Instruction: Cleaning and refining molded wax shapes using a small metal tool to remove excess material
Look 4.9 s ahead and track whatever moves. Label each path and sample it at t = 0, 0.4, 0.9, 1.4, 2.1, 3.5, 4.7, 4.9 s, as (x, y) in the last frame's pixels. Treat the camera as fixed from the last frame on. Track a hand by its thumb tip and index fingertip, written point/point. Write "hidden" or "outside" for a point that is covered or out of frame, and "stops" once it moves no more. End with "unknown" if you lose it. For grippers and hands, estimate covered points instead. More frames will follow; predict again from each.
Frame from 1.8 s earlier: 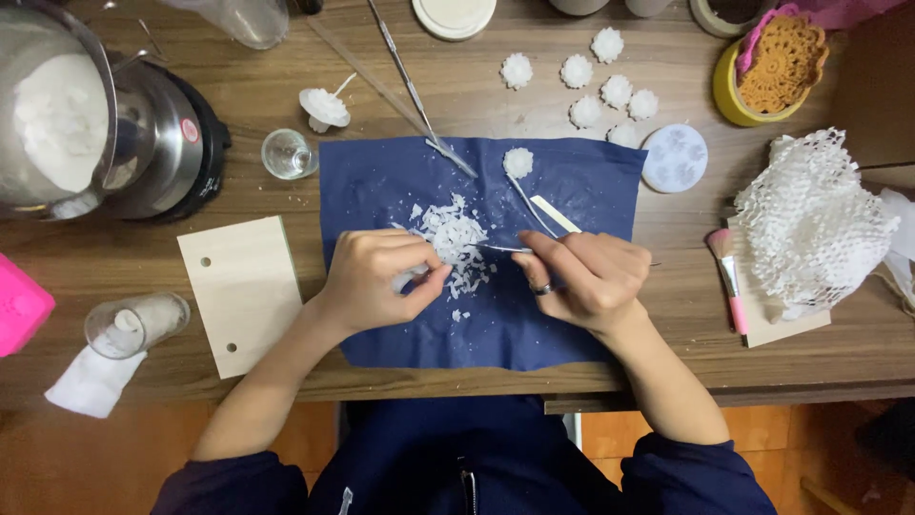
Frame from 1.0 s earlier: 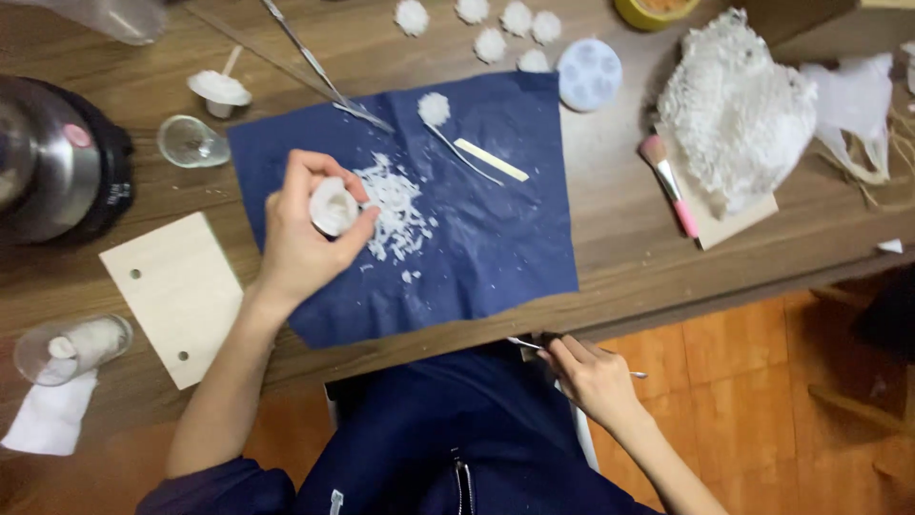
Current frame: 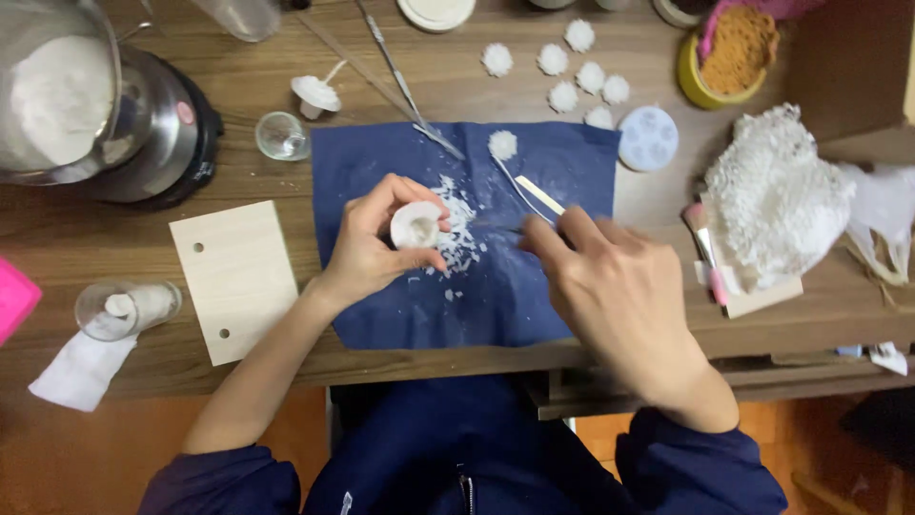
white molded wax piece: (416, 226) (406, 220) (417, 225) (414, 244) (406, 246) (391, 241) (398, 252) (395, 250)
metal carving spatula with spoon end: (572, 240) (543, 256) (545, 240) (539, 257) (531, 270) (502, 277) (514, 285) (505, 286)
left hand: (452, 264)/(419, 220) (435, 231)/(406, 203) (440, 237)/(430, 207) (424, 247)/(419, 229) (422, 248)/(410, 235) (417, 238)/(401, 234) (416, 248)/(408, 233) (413, 244)/(408, 229)
right hand: (545, 242)/(541, 240) (533, 248)/(509, 252) (500, 216)/(471, 223) (499, 235)/(476, 247) (470, 246)/(476, 274) (433, 240)/(445, 254) (443, 251)/(463, 281) (437, 247)/(454, 287)

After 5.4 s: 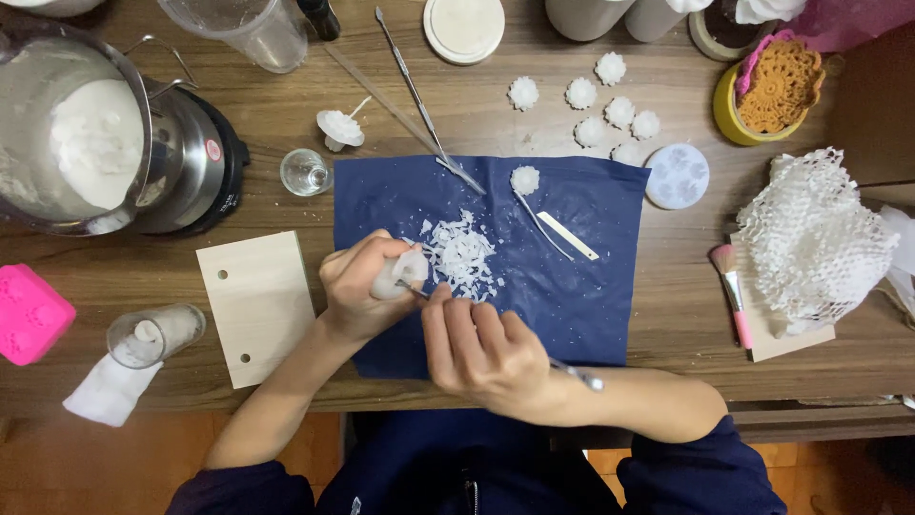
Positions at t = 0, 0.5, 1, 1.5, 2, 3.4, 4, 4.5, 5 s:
white molded wax piece: (400, 273) (376, 261) (395, 261) (387, 249) (424, 277) (419, 288) (416, 289) (411, 283) (392, 277)
metal carving spatula with spoon end: (497, 333) (521, 308) (570, 282) (592, 287) (555, 302) (551, 309) (538, 316) (528, 311) (520, 287)
left hand: (424, 260)/(408, 257) (400, 225)/(382, 251) (439, 277)/(434, 259) (431, 260)/(420, 245) (437, 284)/(430, 270) (445, 285)/(431, 285) (439, 281)/(429, 289) (440, 271)/(425, 285) (437, 259)/(413, 274)
right hand: (443, 283)/(454, 332) (458, 293)/(466, 289) (514, 275)/(516, 286) (528, 265)/(534, 289) (497, 281)/(490, 285) (480, 291)/(498, 327) (470, 308)/(469, 302) (457, 290)/(461, 301) (455, 275)/(465, 293)

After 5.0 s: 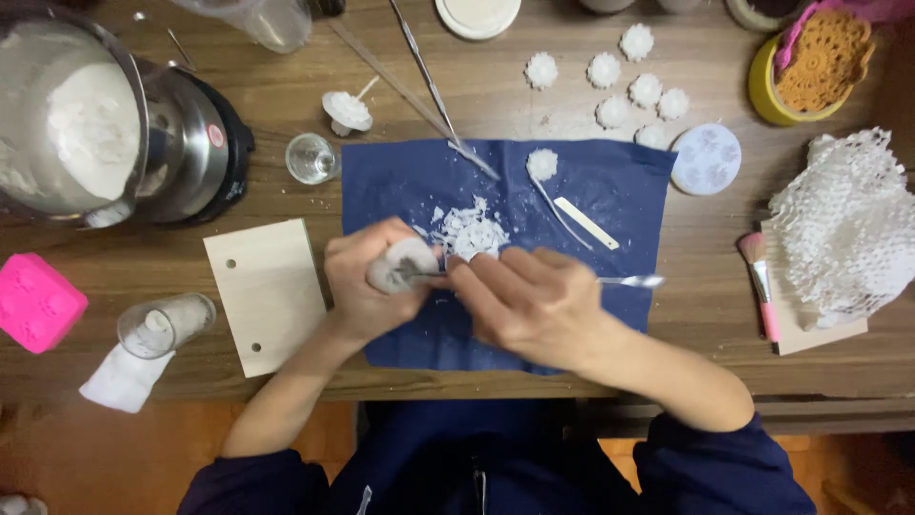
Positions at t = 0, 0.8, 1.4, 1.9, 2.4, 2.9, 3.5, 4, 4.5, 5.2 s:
white molded wax piece: (402, 266) (404, 265) (436, 268) (437, 273) (437, 280) (424, 276) (402, 269) (426, 262) (412, 262) (420, 277)
metal carving spatula with spoon end: (536, 279) (608, 273) (598, 298) (564, 331) (559, 317) (550, 286) (588, 281) (553, 262) (583, 252) (567, 249)
left hand: (448, 248)/(423, 263) (464, 274)/(436, 266) (458, 254)/(443, 254) (455, 264)/(443, 265) (465, 277)/(450, 276) (457, 257)/(441, 278) (433, 242)/(414, 257) (452, 258)/(432, 248) (456, 258)/(427, 251) (454, 263)/(439, 269)
right hand: (467, 266)/(478, 284) (497, 256)/(547, 289) (527, 274)/(519, 302) (481, 286)/(497, 304) (480, 295)/(485, 302) (479, 283)/(481, 294) (478, 287)/(533, 310) (464, 253)/(486, 275) (483, 257)/(502, 267) (489, 306)/(528, 299)

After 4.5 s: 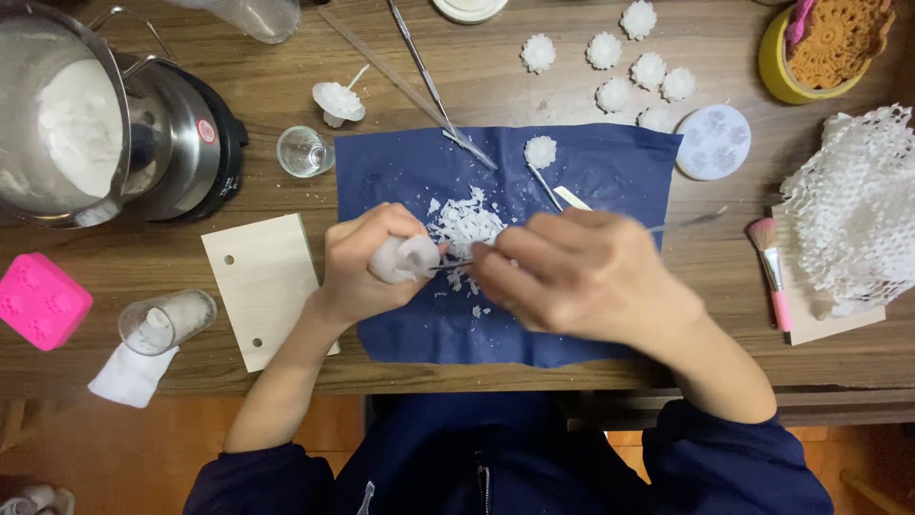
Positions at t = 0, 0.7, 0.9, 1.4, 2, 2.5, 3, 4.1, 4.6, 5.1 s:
white molded wax piece: (405, 257) (413, 272) (402, 259) (424, 264) (418, 276) (396, 255) (425, 262) (453, 274) (455, 271) (453, 266)
metal carving spatula with spoon end: (576, 243) (559, 241) (589, 238) (551, 251) (560, 228) (588, 222) (561, 248) (594, 260) (604, 257) (597, 240)
left hand: (449, 252)/(420, 245) (447, 257)/(432, 264) (441, 250)/(421, 252) (445, 241)/(437, 258) (450, 257)/(434, 271) (451, 262)/(429, 246) (458, 266)/(456, 253) (470, 272)/(473, 265) (471, 269)/(471, 256) (469, 264)/(457, 255)
right hand: (473, 250)/(493, 261) (478, 301)/(520, 293) (495, 285)/(538, 282) (464, 260)/(486, 275) (480, 285)/(515, 271) (475, 244)/(534, 254) (538, 273)/(511, 262) (550, 268)/(562, 266) (577, 275)/(571, 271) (583, 266)/(559, 248)

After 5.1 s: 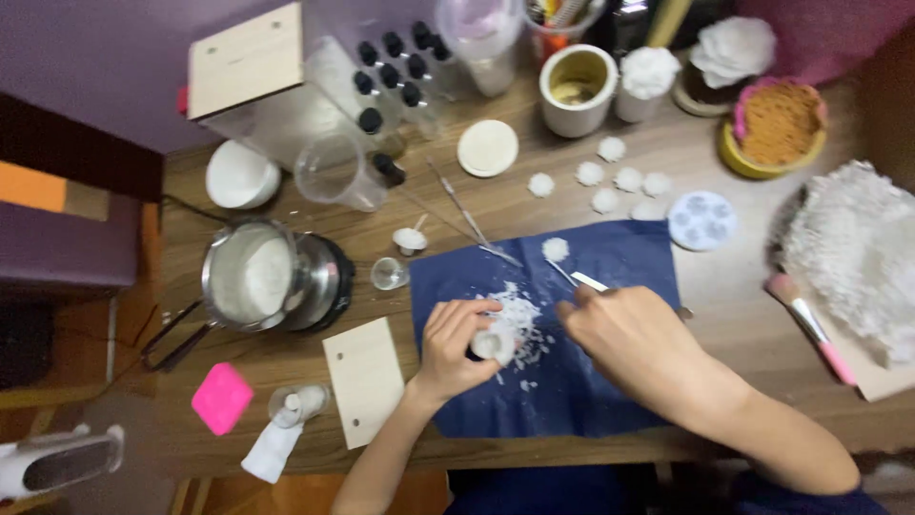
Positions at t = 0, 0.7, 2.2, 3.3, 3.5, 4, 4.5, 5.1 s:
white molded wax piece: (492, 345) (486, 345) (475, 337) (483, 337) (481, 335) (487, 352) (463, 330) (466, 324)
metal carving spatula with spoon end: (612, 313) (620, 334) (618, 343) (581, 342) (583, 355) (585, 379) (560, 365) (577, 353)
left hand: (506, 343)/(492, 335) (499, 336)/(498, 332) (509, 330)/(490, 321) (474, 317)/(488, 313) (475, 315)/(486, 312) (478, 314)/(487, 327) (473, 307)/(462, 322) (496, 314)/(455, 301)
right hand: (605, 337)/(580, 324) (617, 344)/(592, 337) (595, 363)/(584, 347) (583, 349)/(549, 333) (621, 363)/(548, 336) (603, 386)/(544, 357) (573, 372)/(520, 337) (586, 335)/(522, 333)

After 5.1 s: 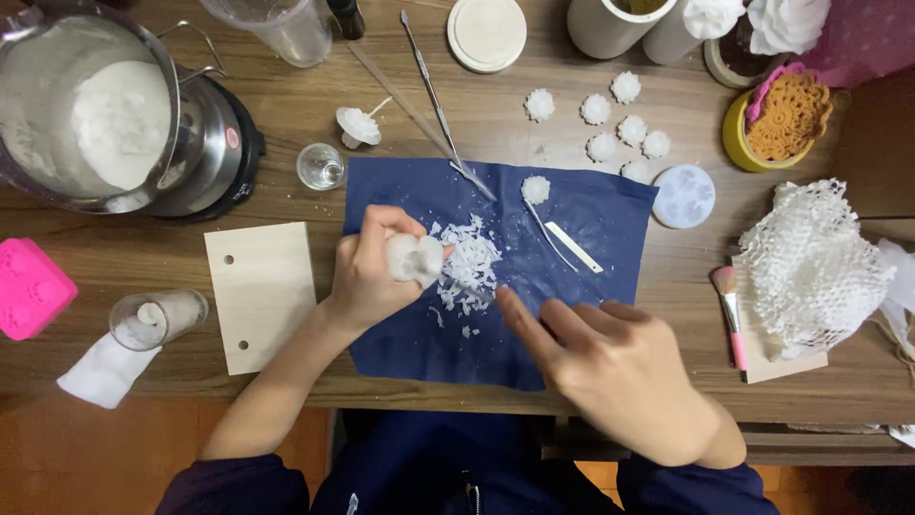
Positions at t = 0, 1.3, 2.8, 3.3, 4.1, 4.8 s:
white molded wax piece: (415, 259) (413, 272) (421, 298) (416, 285) (444, 264) (409, 271)
metal carving spatula with spoon end: (558, 326) (528, 300) (597, 288) (586, 307) (586, 301) (578, 305)
left hand: (453, 254)/(407, 228) (438, 260)/(426, 260) (470, 285)/(443, 287) (466, 298)/(450, 288) (454, 279)/(465, 250) (402, 233)/(439, 259)
right hand: (569, 308)/(499, 292) (507, 286)/(493, 278) (575, 289)/(556, 284) (544, 303)/(537, 302) (575, 285)/(550, 294) (563, 289)/(542, 293)

